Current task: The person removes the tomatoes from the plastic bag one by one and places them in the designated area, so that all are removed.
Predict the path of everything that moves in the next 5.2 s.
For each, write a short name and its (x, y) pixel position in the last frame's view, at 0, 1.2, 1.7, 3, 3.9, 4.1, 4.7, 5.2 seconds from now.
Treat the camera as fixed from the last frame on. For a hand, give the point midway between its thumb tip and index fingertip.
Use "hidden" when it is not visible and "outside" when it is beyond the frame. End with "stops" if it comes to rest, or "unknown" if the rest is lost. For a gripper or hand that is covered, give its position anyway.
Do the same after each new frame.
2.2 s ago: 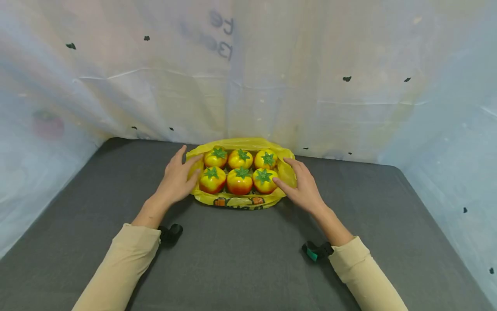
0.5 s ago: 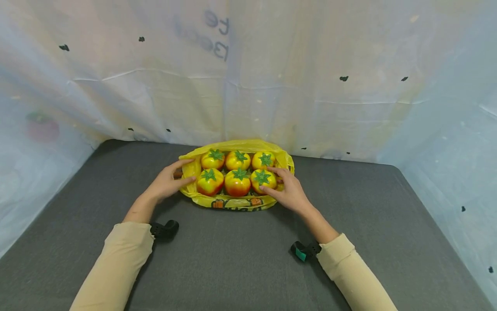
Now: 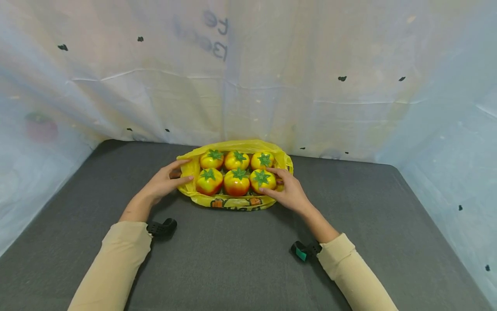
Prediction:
yellow-red tomato: (262, 181) (270, 174) (284, 169) (307, 165) stops
right hand: (260, 180) (270, 173) (284, 167) (308, 162) (306, 164) (306, 162) (308, 160) (302, 154)

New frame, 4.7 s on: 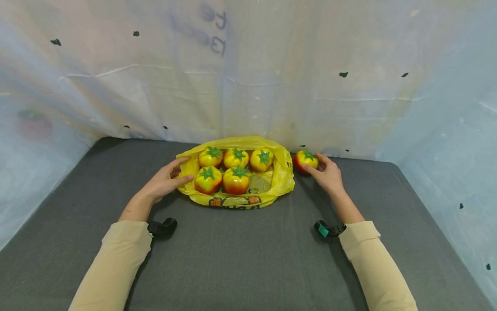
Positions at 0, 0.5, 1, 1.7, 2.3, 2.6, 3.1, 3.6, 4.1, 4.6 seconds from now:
yellow-red tomato: (262, 159) (262, 159) (262, 159) (262, 159) (262, 160) (262, 160) (264, 159) (272, 160) (285, 158) (302, 158)
right hand: (308, 158) (303, 152) (285, 148) (266, 150) (261, 154) (260, 156) (262, 156) (272, 157) (284, 155) (300, 156)

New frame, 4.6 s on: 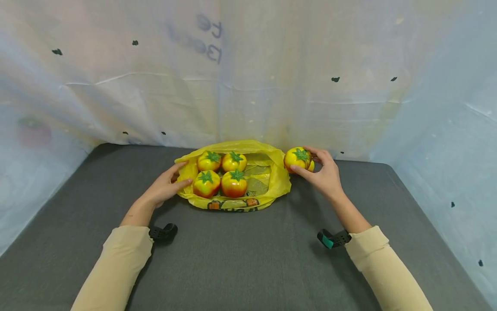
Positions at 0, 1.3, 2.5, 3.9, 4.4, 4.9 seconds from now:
yellow-red tomato: (297, 160) (327, 167) stops
right hand: (296, 158) (325, 163) (330, 163) (311, 157) (298, 159) (289, 161)

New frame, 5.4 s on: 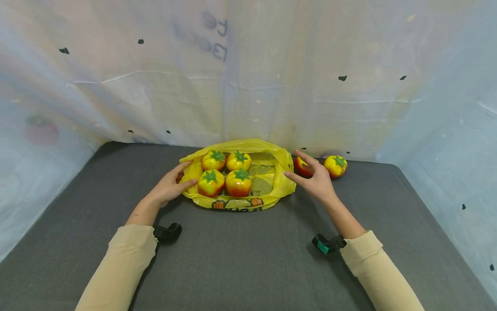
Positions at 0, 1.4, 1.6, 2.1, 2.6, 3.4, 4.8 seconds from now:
yellow-red tomato: (238, 183) (238, 183) (238, 183) (238, 183) (238, 183) (251, 180) (282, 176)
right hand: (288, 162) (254, 173) (249, 176) (240, 180) (237, 182) (249, 179) (282, 175)

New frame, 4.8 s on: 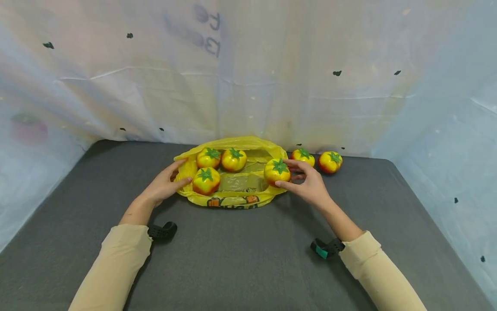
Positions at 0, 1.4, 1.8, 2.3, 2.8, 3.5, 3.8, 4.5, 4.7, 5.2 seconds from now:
yellow-red tomato: (277, 173) (307, 178) (314, 179) (323, 182) (334, 182) (347, 181) (350, 179) (353, 170) stops
right hand: (277, 172) (308, 177) (315, 178) (326, 180) (336, 180) (349, 180) (352, 177) (355, 168) (356, 167) (357, 164)

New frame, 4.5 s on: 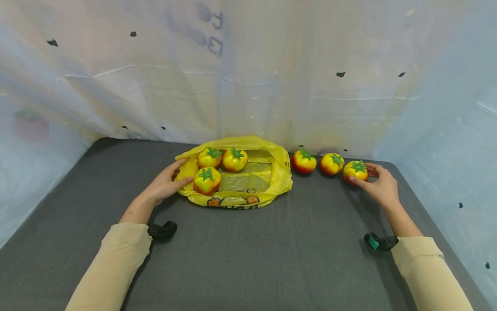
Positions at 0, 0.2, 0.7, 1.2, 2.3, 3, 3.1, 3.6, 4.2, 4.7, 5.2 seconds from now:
right hand: (357, 170) (358, 169) (359, 166) (363, 164) (365, 161) (344, 161) (341, 160) (329, 159) (314, 160) (301, 160) (287, 163)

